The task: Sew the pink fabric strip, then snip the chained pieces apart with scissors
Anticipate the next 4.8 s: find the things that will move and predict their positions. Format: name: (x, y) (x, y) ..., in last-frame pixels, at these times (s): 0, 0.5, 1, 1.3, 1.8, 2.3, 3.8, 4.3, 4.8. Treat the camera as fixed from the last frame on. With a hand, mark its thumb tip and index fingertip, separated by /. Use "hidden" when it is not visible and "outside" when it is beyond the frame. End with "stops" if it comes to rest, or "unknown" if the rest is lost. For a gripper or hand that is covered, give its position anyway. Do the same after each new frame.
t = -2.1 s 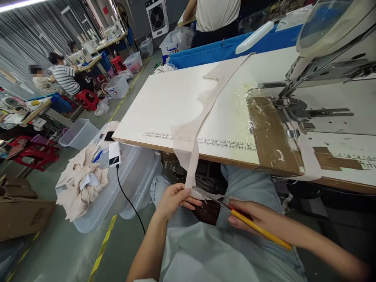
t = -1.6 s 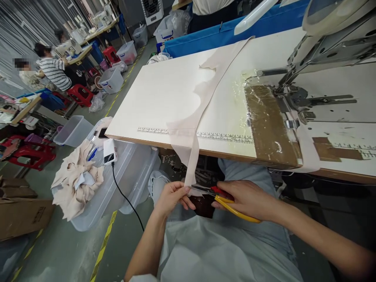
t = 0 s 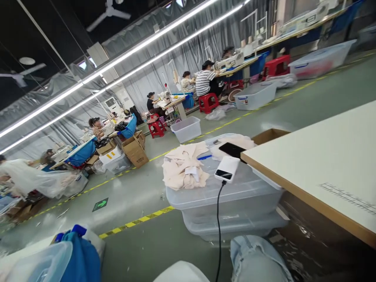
chain of pink fabric pieces: hidden (283, 223) (375, 207) outside outside outside outside outside hidden

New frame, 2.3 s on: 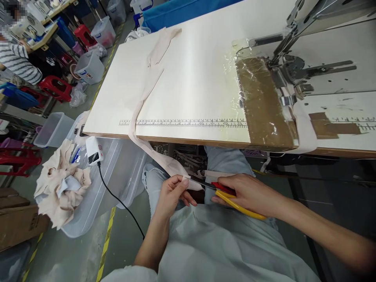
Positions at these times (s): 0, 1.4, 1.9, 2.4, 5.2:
chain of pink fabric pieces: (139, 110) (153, 77) (164, 114) (185, 118) (161, 115)
left hand: (190, 179)/(188, 185) (144, 69)/(143, 70) (158, 156)/(155, 161) (186, 183)/(187, 188) (181, 177)/(179, 185)

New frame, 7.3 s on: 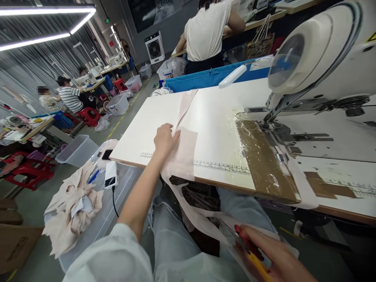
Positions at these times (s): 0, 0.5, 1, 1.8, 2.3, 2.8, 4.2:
yellow and red handled scissors: (250, 252) hidden hidden (219, 252) (216, 250) (253, 271) (238, 249)
chain of pink fabric pieces: (181, 149) (173, 148) (184, 163) (185, 167) (185, 166) (187, 162) (178, 154)
left hand: (175, 133)/(174, 132) (164, 177)/(163, 180) (196, 235)/(197, 241) (189, 237)/(190, 244) (190, 237)/(190, 246) (198, 217)/(208, 215) (199, 220)/(198, 230)

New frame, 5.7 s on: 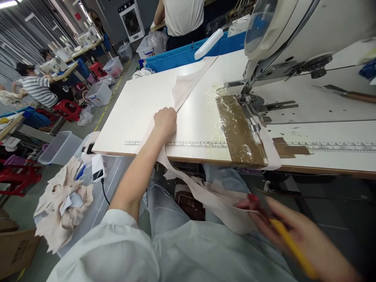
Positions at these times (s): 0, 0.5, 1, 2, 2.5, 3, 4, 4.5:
yellow and red handled scissors: (276, 227) hidden hidden (205, 209) (203, 209) (237, 222) (230, 217) (224, 215)
chain of pink fabric pieces: (167, 141) (158, 138) (167, 142) (167, 146) (168, 145) (166, 147) (141, 138) (142, 138)
left hand: (168, 120)/(172, 116) (163, 177)/(163, 183) (178, 200)/(180, 206) (176, 202)/(180, 209) (178, 202)/(180, 209) (164, 175)/(165, 179) (191, 199)/(191, 208) (186, 199)/(188, 208)

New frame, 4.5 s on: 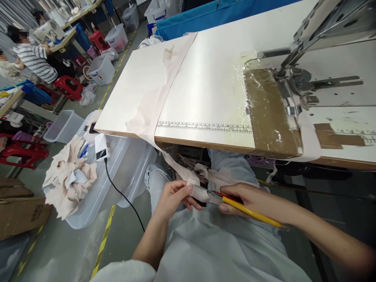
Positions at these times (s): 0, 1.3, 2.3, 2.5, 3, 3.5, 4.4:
yellow and red handled scissors: (234, 204) hidden hidden (229, 205) (214, 198) (210, 197) (257, 210)
chain of pink fabric pieces: (150, 118) (158, 117) (173, 128) (174, 130) (174, 128) (175, 128) (173, 116)
left hand: (196, 185)/(194, 193) (168, 97)/(164, 96) (189, 187)/(189, 192) (185, 188)/(184, 194) (184, 188)/(184, 195) (186, 190)/(184, 197) (163, 173)/(161, 176)

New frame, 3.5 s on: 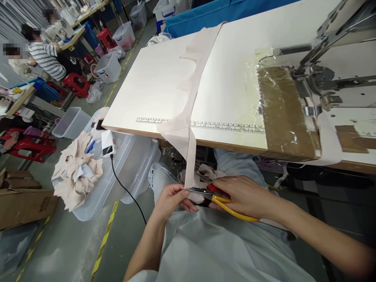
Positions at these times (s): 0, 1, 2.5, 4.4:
yellow and red handled scissors: (217, 197) (268, 214) (236, 204) (250, 211)
chain of pink fabric pieces: (183, 127) (180, 114) (179, 121) (177, 124)
left hand: (193, 189)/(190, 197) (169, 171)/(166, 175) (205, 184)/(203, 193) (187, 179)/(187, 184)
right hand: (210, 200)/(224, 196) (241, 205)/(258, 211) (220, 206)/(245, 207) (230, 215)/(246, 217)

